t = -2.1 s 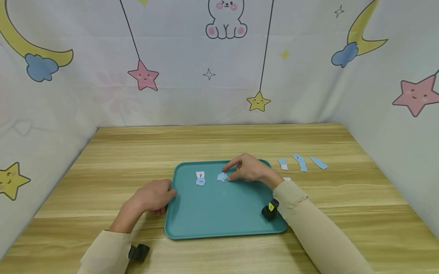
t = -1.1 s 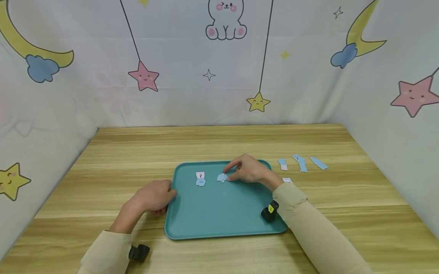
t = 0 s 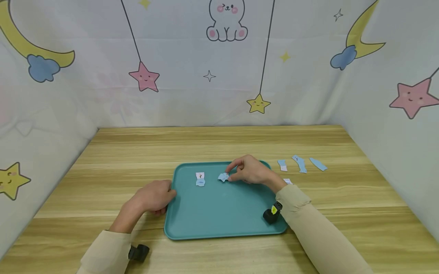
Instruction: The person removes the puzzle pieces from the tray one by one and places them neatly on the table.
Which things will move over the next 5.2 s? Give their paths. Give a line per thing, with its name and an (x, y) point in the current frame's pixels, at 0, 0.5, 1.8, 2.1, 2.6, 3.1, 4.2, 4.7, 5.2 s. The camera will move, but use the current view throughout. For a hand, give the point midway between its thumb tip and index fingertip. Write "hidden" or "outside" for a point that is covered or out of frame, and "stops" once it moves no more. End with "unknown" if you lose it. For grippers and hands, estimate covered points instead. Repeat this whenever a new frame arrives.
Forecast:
small blue jagged puzzle piece: (223, 177) (224, 175) (232, 173) (233, 172) (236, 172) (237, 173) (244, 176) (246, 176) (250, 179)
right hand: (223, 175) (225, 174) (232, 170) (233, 170) (236, 171) (238, 171) (244, 174) (246, 175) (250, 178)

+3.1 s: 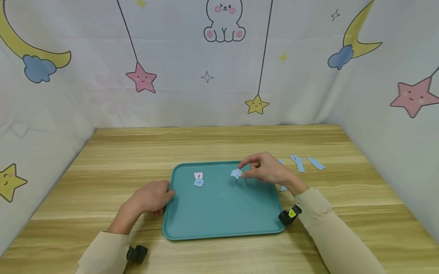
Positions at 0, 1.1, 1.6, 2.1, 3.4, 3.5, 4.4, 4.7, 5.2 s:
small blue jagged puzzle piece: (236, 174) (242, 176) (244, 177) (249, 179) (259, 182) (260, 182) (270, 183) (274, 182) (280, 181)
right hand: (236, 172) (242, 174) (244, 175) (248, 178) (259, 180) (260, 181) (269, 182) (273, 180) (278, 180)

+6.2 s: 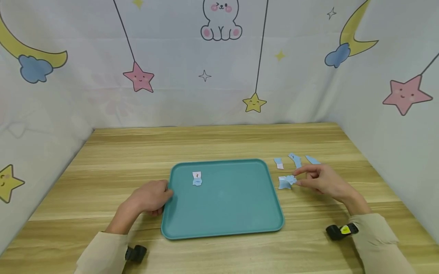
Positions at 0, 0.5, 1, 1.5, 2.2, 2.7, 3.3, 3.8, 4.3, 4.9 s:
small blue jagged puzzle piece: (291, 180) (298, 179) (301, 179) stops
right hand: (289, 179) (295, 177) (300, 177) (302, 178) (301, 178) (301, 179) (303, 177) (299, 174) (289, 171) (279, 169)

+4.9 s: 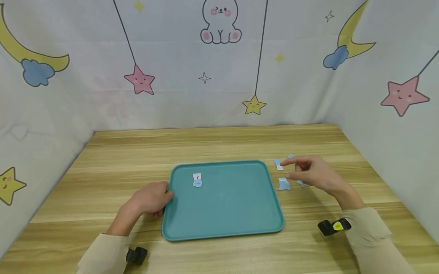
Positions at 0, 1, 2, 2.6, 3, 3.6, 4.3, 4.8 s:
right hand: (279, 170) (259, 168) (243, 169) (237, 171) (234, 172) (228, 173) (223, 174) (220, 174)

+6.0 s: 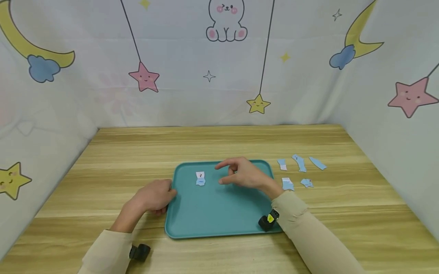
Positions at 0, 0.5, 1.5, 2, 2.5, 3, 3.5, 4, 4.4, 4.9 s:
white and blue puzzle piece with red mark: (200, 179) (200, 179) (200, 179) (200, 179) (200, 179) (200, 179) (200, 180) (201, 178) (207, 177) (215, 177)
right hand: (214, 174) (210, 176) (203, 179) (202, 177) (201, 178) (199, 178) (198, 178) (201, 177) (207, 176) (215, 176)

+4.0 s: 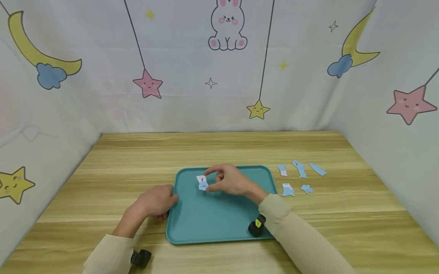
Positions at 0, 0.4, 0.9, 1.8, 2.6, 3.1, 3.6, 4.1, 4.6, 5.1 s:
white and blue puzzle piece with red mark: (202, 183) (208, 182) (216, 182) (228, 181) (240, 178) (254, 179) (266, 180) (274, 179) (287, 178) (297, 178)
right hand: (202, 182) (208, 181) (216, 181) (227, 180) (239, 177) (254, 179) (265, 180) (273, 179) (286, 178) (295, 177)

